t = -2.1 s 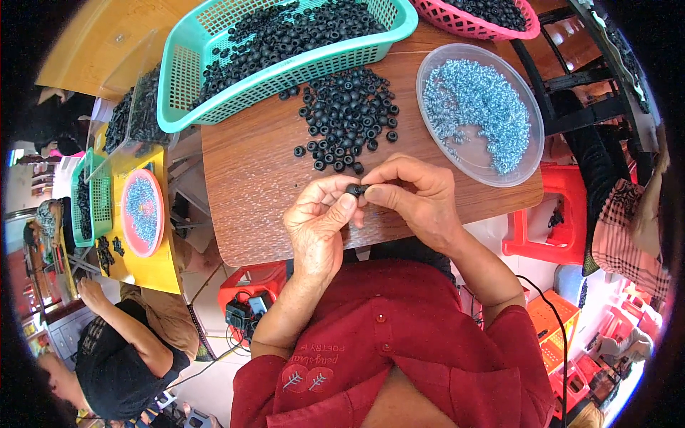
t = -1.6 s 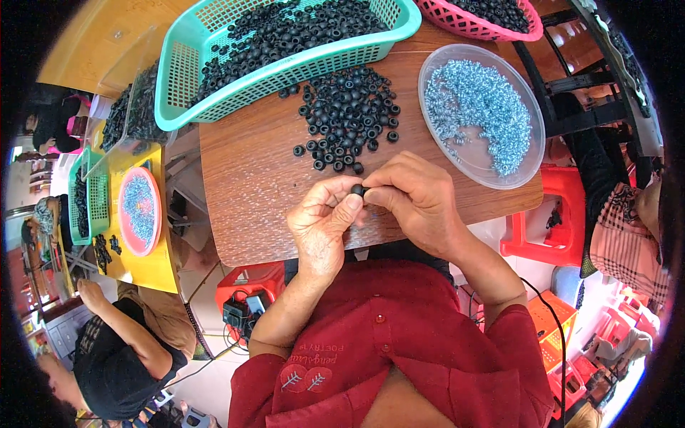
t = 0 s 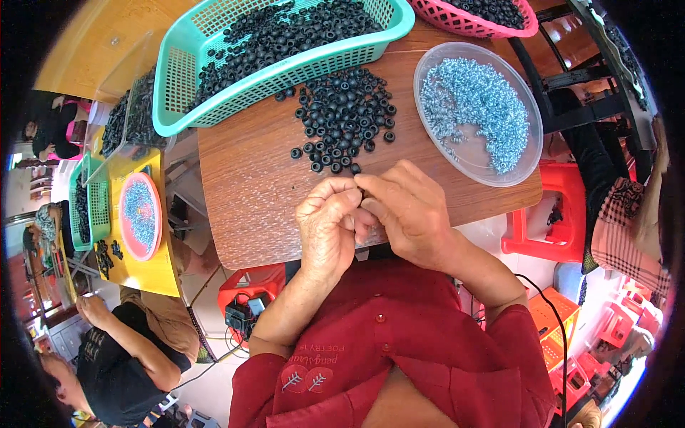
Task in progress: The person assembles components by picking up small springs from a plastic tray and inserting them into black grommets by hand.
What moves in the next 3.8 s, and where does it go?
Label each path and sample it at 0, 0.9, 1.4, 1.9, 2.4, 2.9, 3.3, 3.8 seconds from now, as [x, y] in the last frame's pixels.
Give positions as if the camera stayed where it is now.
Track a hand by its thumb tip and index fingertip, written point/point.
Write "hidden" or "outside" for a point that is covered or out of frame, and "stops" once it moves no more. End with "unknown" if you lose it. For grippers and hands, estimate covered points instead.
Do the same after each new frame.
black rubber grommet: [362, 194] [364, 191] [360, 184] [372, 166] [435, 86] hidden hidden hidden
black rubber grommet: [295, 153] [295, 153] [295, 153] [295, 153] [295, 153] [295, 153] [295, 153] [299, 170]
left hand: [349, 192]/[355, 191] [354, 196]/[365, 194] [338, 190]/[359, 199] outside outside [289, 194]/[281, 174] [286, 172]/[279, 152] [303, 182]/[296, 165]
right hand: [374, 206]/[365, 181] [369, 206]/[369, 186] [364, 196]/[364, 179] [360, 180]/[367, 155] [425, 101]/[436, 78] outside [460, 63]/[458, 47] [442, 144]/[442, 128]

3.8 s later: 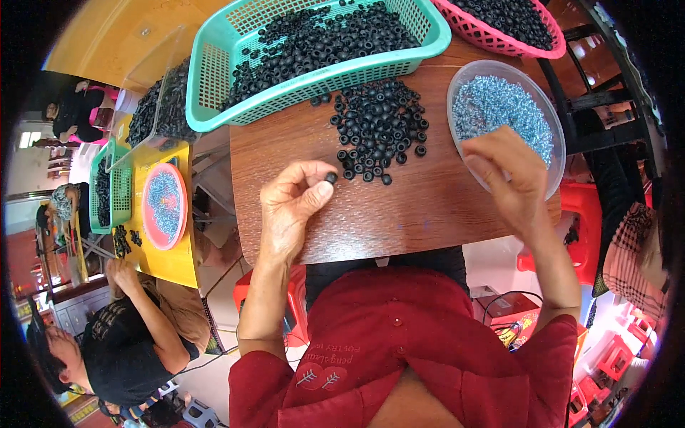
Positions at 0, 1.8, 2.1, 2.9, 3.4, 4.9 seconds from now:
black rubber grommet: [331, 178] [422, 226] [423, 221] [424, 204] [420, 211] [374, 186]
small metal spring: hidden hidden hidden [450, 202] [428, 211] hidden
left hand: [333, 189]/[327, 171] [417, 227]/[423, 217] [418, 221]/[423, 214] [420, 207]/[424, 196] [418, 220]/[418, 201] [372, 188]/[377, 181]
right hand: [469, 162]/[470, 147] [469, 196]/[470, 183] [500, 171]/[500, 162] [457, 210]/[459, 204] [433, 214]/[433, 217] [417, 180]/[404, 158]

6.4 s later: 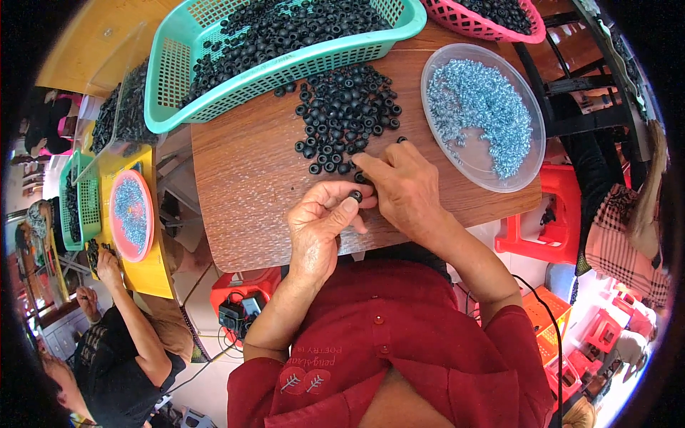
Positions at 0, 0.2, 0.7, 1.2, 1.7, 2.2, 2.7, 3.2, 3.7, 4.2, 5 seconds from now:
black rubber grommet: [355, 196] [354, 193] [343, 198] [343, 196] [340, 197] [359, 200] [377, 202] [386, 199] [396, 195] [392, 199] [388, 199]
left hand: [351, 201]/[358, 190] [353, 197]/[357, 187] [339, 202]/[343, 193] [340, 201]/[344, 191] [336, 202]/[340, 189] [356, 207]/[355, 189] [373, 209]/[374, 189] [383, 205]/[386, 195] [381, 189]/[393, 190] [381, 195]/[389, 203] [381, 203]/[383, 197]
right hand: [367, 189]/[365, 167] [370, 184]/[368, 161] [367, 172]/[358, 159] [357, 177]/[356, 164] [365, 181]/[372, 171] [375, 207]/[373, 192] [391, 207]/[388, 195] [399, 215]/[399, 197] [401, 207]/[407, 180] [393, 212]/[399, 180] [395, 213]/[395, 184]

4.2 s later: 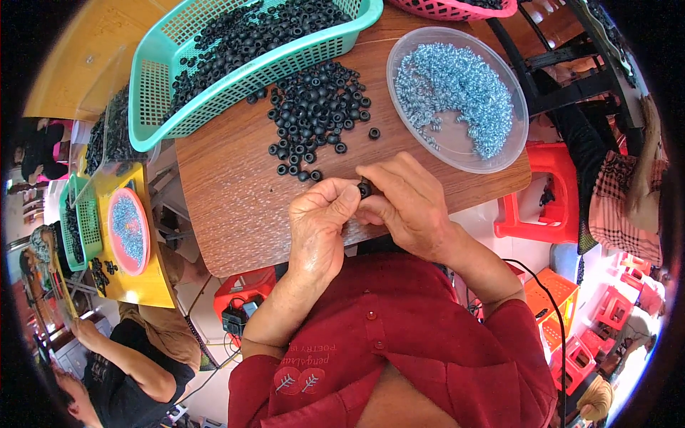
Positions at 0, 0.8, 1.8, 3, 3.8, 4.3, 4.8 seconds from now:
black rubber grommet: [374, 133] [374, 133] [374, 133] hidden [393, 168] [384, 185] [387, 184]
left hand: [352, 186]/[361, 194] [353, 194]/[356, 188] [352, 199]/[357, 200] [364, 154]/[372, 146] [384, 164]/[382, 151] [380, 189]/[386, 175] [385, 185]/[386, 177]
right hand: [367, 202]/[367, 169] [370, 204]/[364, 174] [370, 215]/[366, 197] [466, 129]/[464, 121] [406, 170]/[402, 160] [397, 185]/[401, 175] [447, 113]/[442, 103]

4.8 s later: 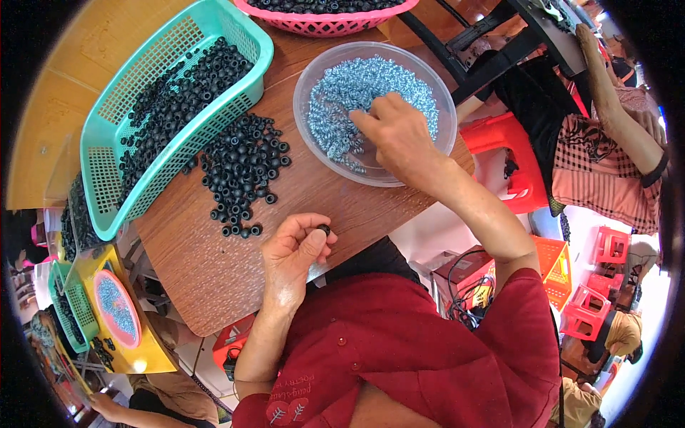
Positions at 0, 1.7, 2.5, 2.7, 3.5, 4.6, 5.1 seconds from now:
tangled small metal springs: hidden hidden hidden hidden [331, 204] [289, 221] [285, 223]
right hand: [373, 135]/[365, 127] [389, 151]/[385, 145] [379, 140]/[374, 132] [386, 139]/[380, 129] [338, 199]/[334, 182] [294, 221]/[291, 205] [292, 224]/[283, 208]

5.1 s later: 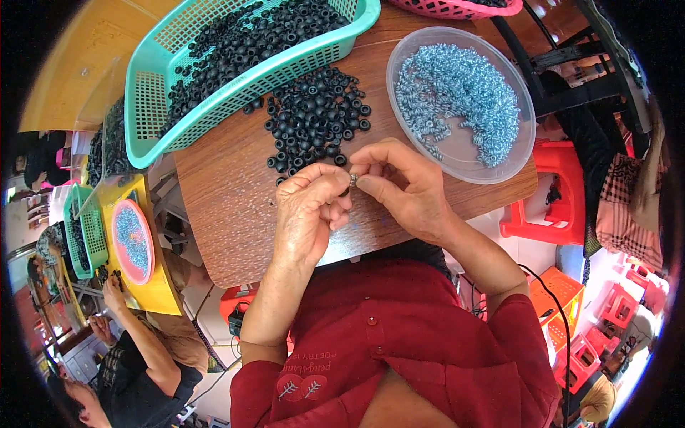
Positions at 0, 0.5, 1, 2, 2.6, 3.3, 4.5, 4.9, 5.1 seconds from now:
black rubber grommet: hidden hidden hidden [343, 158] [332, 187] [331, 204] [266, 204] [247, 182] [238, 175]
tangled small metal springs: [353, 179] [356, 173] [358, 174] [373, 173] [346, 188] [336, 203] hidden hidden hidden
left hand: [342, 176]/[344, 178] [354, 193]/[344, 176] [352, 180]/[346, 176] [337, 149]/[328, 148] [319, 185]/[330, 174] [333, 214]/[327, 197] [265, 210]/[264, 198] [246, 186]/[244, 178] [238, 179]/[236, 172]
right hand: [360, 182]/[356, 163] [361, 179]/[359, 162] [365, 184]/[365, 165] [380, 182]/[380, 166] [357, 193]/[358, 176] [347, 209]/[343, 192] [319, 201]/[312, 182] [289, 197]/[286, 186] [277, 198]/[271, 184]

